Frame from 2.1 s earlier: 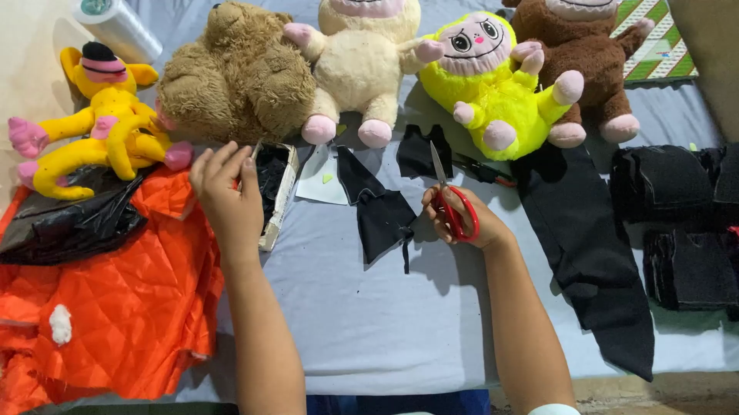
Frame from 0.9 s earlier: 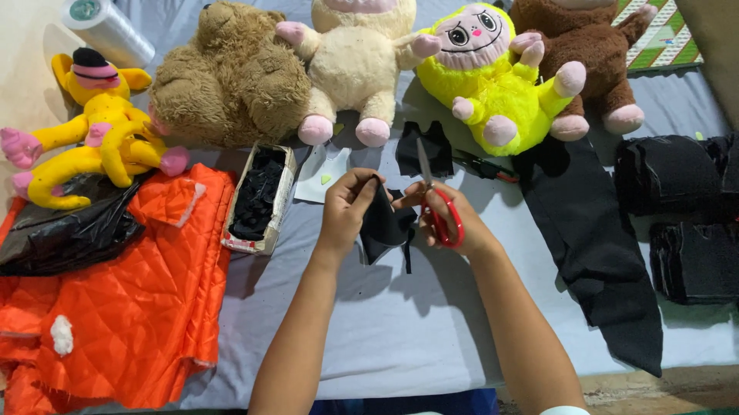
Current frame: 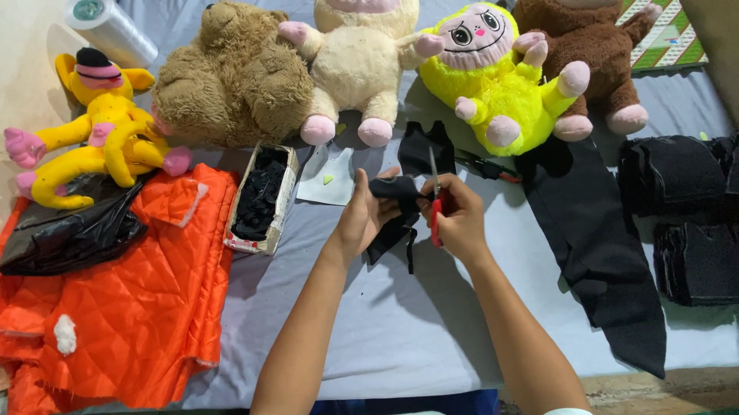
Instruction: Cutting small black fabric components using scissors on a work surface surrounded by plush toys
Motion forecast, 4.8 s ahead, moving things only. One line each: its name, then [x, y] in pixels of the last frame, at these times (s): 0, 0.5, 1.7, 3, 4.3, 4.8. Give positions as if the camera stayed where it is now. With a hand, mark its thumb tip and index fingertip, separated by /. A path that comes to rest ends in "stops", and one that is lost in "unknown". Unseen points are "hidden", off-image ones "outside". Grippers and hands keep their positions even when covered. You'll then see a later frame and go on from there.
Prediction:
red-handled scissors: [436, 201] [445, 207] [440, 203] [420, 217] [415, 225] [414, 223]
small black fabric piece with chalk outline: [396, 189] [406, 221] [399, 185] [355, 183] stops
left hand: [359, 169]/[401, 168] [414, 213]/[421, 231] [407, 190]/[408, 186] [380, 195]/[373, 185] [391, 184]/[382, 177] [390, 185]/[381, 173]
right hand: [421, 201]/[425, 191] [426, 218]/[424, 200] [415, 201]/[423, 194] [403, 211]/[397, 215] [393, 221]/[391, 229] [393, 217]/[395, 228]

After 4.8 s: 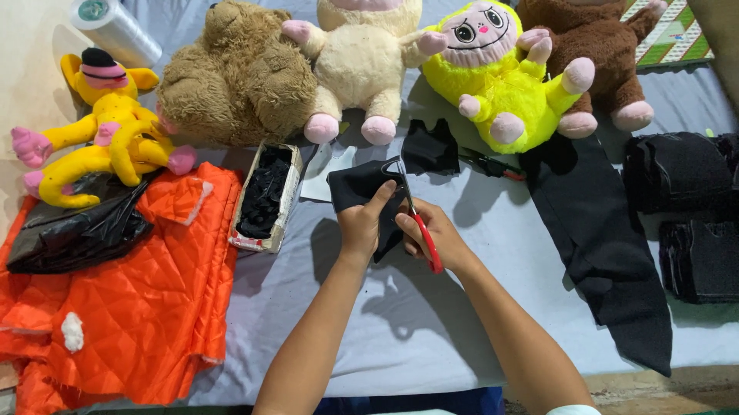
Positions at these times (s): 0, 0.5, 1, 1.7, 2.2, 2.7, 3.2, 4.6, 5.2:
small black fabric piece with chalk outline: [361, 184] [362, 185] [359, 184] [354, 184] [349, 173] [355, 172] [356, 171] [348, 177] [358, 180]
left hand: [393, 182]/[384, 171] [392, 181]/[383, 170] [393, 180]/[383, 172] [388, 179]/[378, 172] [388, 182]/[373, 175] [388, 186]/[373, 173] [389, 189]/[377, 173] [384, 183]/[361, 168] [396, 185]/[370, 171]
right hand: [396, 214]/[398, 226] [397, 215]/[400, 227] [397, 217]/[400, 228] [395, 221]/[400, 234] [395, 224]/[401, 236] [401, 225]/[408, 242] [402, 227]/[402, 240] [393, 221]/[396, 235] [394, 215]/[401, 231]

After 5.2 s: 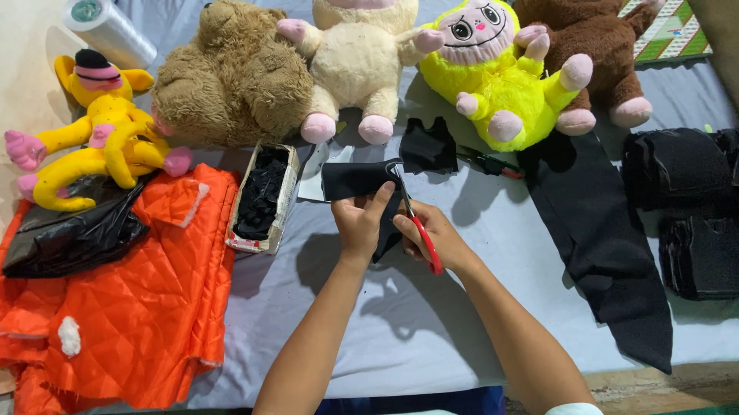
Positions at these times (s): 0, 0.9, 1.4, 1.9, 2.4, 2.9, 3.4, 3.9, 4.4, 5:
red-handled scissors: [416, 222] [448, 200] [449, 196] [441, 199] [388, 216] [431, 202] [437, 212] [442, 192] [425, 195] [426, 198]
small black fabric piece with chalk outline: [356, 180] [345, 167] [358, 163] stops
left hand: [394, 184]/[368, 171] [368, 186]/[352, 173] [398, 199]/[394, 196] [382, 194]/[388, 190] [322, 162]/[311, 155] [367, 171]/[365, 158] [391, 190]/[402, 191] [305, 160]/[309, 182] [272, 148]/[272, 160] [366, 175]/[351, 177]
right hand: [393, 215]/[399, 231] [426, 194]/[424, 202] [426, 190]/[430, 194] [417, 199]/[425, 193] [393, 228]/[391, 214] [411, 202]/[420, 199] [413, 209]/[417, 205] [424, 189]/[428, 186] [416, 193]/[420, 187] [416, 194]/[422, 189]

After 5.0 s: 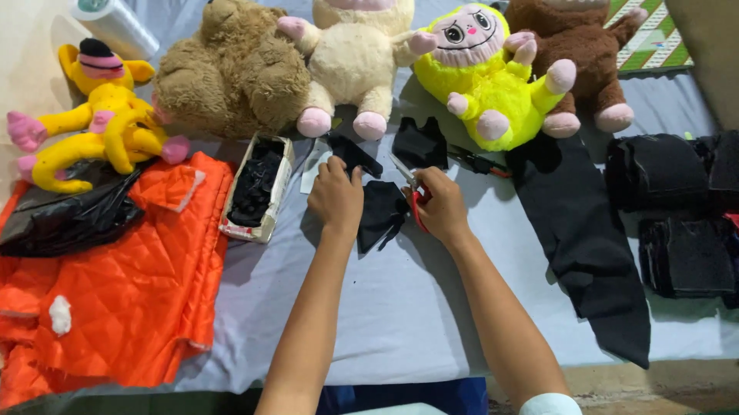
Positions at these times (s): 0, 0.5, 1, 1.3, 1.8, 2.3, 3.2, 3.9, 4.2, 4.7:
red-handled scissors: [415, 193] [413, 188] [424, 189] [440, 184] [436, 182] [433, 180] [398, 194] [403, 205] stops
small black fabric piece with chalk outline: [352, 154] [357, 177] [388, 187] [399, 187] [395, 185] [383, 179] [355, 160] [351, 156] [356, 158] [359, 161]
left hand: [358, 169]/[343, 170] [352, 174]/[346, 169] [393, 195]/[386, 159] [384, 176]/[392, 172] [384, 178]/[399, 168] [385, 183]/[401, 174] [361, 173]/[343, 140] [359, 173]/[339, 133] [369, 179]/[352, 137] [373, 184]/[359, 140]
right hand: [405, 189]/[412, 184] [401, 184]/[413, 180] [408, 181]/[403, 174] [419, 182]/[419, 175] [414, 184]/[414, 175] [409, 176]/[409, 171] [392, 210]/[399, 166] [393, 212]/[378, 190] [386, 213]/[378, 189] [383, 216]/[377, 199]

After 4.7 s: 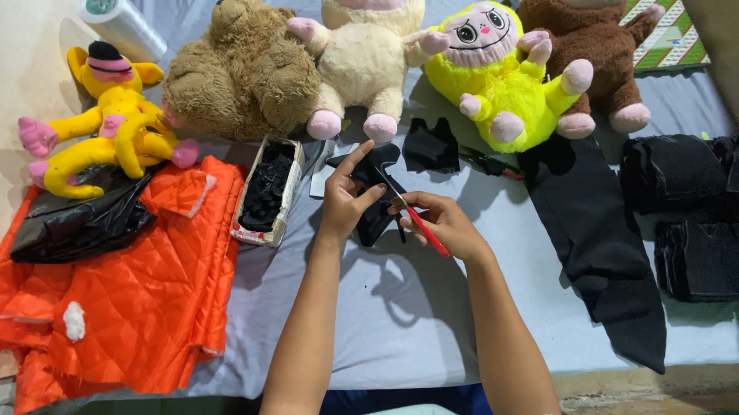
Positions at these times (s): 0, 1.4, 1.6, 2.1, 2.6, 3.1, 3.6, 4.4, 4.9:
small black fabric piece with chalk outline: [372, 165] [370, 162] [371, 162] [370, 164] [385, 170] stops
left hand: [386, 188]/[372, 143] [380, 189]/[363, 146] [381, 187]/[362, 144] [382, 188]/[364, 141] [399, 198]/[383, 144] [396, 196]/[380, 144] [397, 194]/[376, 143] [404, 198]/[383, 146] [407, 198]/[384, 143]

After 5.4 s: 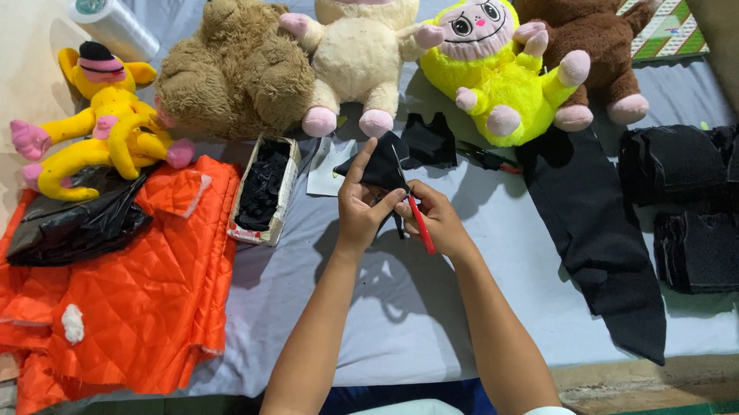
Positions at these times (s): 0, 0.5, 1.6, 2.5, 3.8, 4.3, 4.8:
red-handled scissors: [412, 203] [411, 201] [455, 188] [444, 188] [420, 217] stops
small black fabric piece with chalk outline: [380, 164] [379, 162] [411, 164] [391, 211] [387, 206] stops
left hand: [402, 192]/[374, 143] [400, 190]/[367, 141] [419, 199]/[385, 145] [391, 188]/[395, 174] [392, 190]/[391, 155] [394, 195]/[395, 160] [392, 187]/[388, 151]
right hand: [397, 208]/[396, 205] [396, 205]/[392, 201] [429, 184]/[436, 178] [417, 186]/[417, 178] [404, 226]/[411, 231] [400, 228]/[410, 235] [405, 225]/[404, 228]

